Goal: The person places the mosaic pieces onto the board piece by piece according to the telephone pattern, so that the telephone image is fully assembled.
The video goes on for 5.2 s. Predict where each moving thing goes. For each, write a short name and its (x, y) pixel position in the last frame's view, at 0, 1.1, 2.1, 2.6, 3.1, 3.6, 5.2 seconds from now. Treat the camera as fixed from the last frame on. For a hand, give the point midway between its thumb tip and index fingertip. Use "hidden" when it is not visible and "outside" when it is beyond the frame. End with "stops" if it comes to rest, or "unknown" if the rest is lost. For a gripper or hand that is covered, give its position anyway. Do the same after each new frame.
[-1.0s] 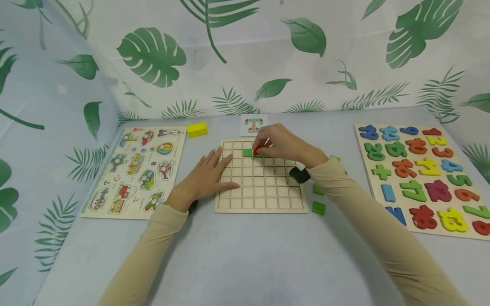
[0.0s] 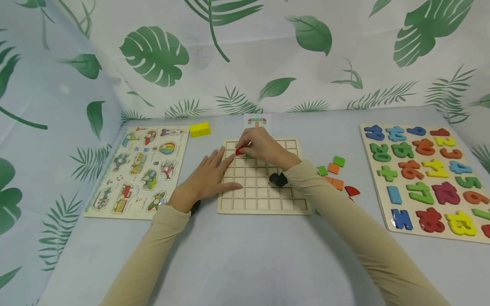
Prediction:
green square tile: (339, 162) (339, 162) (339, 162) (339, 161) (339, 160) (339, 159) (291, 154)
right hand: (247, 151) (247, 152) (247, 158) (294, 156) (341, 164) (344, 163) (298, 154)

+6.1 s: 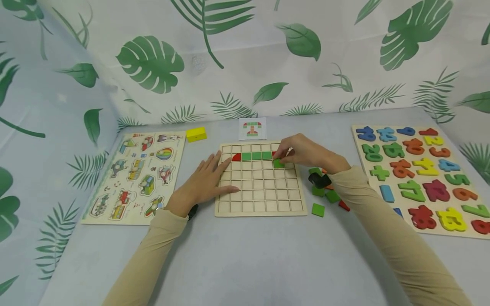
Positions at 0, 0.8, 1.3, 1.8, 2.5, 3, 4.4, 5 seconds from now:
green square tile: (314, 171) (314, 171) (314, 171) (314, 171) (315, 172) (312, 170) (277, 150) (242, 157)
right hand: (286, 161) (284, 162) (284, 163) (296, 163) (321, 174) (318, 173) (286, 150) (248, 155)

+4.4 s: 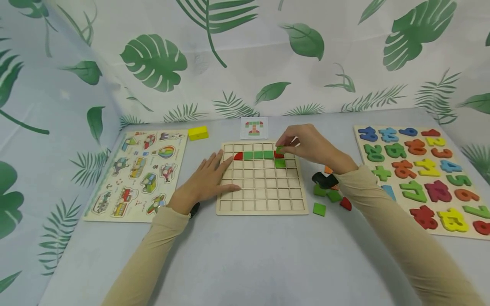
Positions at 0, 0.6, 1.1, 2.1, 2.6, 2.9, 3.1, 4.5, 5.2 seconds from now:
green square tile: (279, 150) (244, 156) (239, 163) stops
right hand: (288, 150) (250, 154) (246, 161) (244, 162) (243, 163) (244, 164) (244, 164) (332, 171) (335, 171)

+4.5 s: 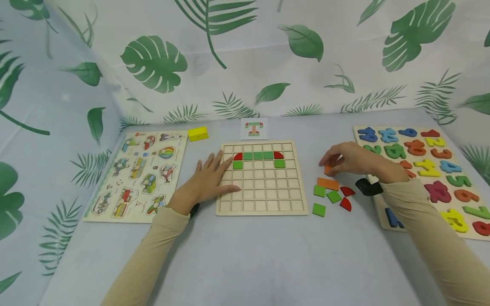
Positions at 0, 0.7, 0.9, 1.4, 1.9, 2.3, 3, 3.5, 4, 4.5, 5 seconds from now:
orange square tile: (328, 170) (329, 170) (329, 170) (315, 160) (268, 153) (259, 162) stops
right hand: (331, 171) (334, 171) (334, 171) (320, 162) (275, 151) (266, 159) (265, 163) (265, 163) (277, 167) (324, 184) (325, 183)

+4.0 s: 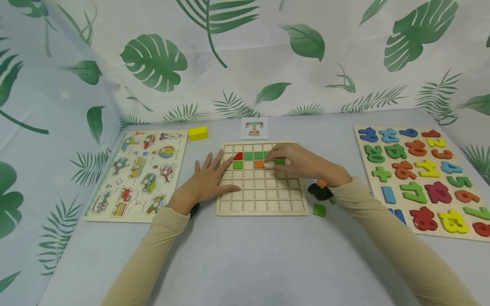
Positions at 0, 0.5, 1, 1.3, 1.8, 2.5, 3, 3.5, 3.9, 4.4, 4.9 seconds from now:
orange square tile: (322, 183) (322, 181) (320, 181) (319, 181) (320, 181) (286, 166) (260, 168) (259, 173) stops
right hand: (277, 167) (324, 184) (325, 183) (325, 183) (327, 183) (293, 166) (268, 167) (265, 171) stops

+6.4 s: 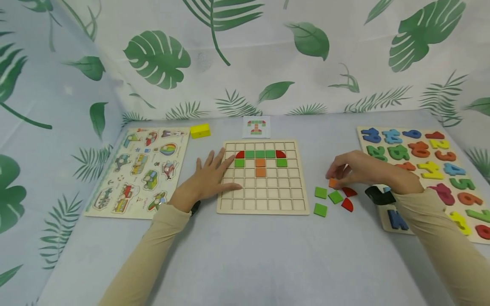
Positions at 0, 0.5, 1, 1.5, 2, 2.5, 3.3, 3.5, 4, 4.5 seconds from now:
orange square tile: (334, 183) (334, 181) (333, 181) (315, 169) (264, 174) (262, 182) stops
right hand: (337, 185) (340, 184) (339, 185) (320, 172) (272, 175) (267, 182) (267, 182) (266, 183) (266, 183) (277, 181)

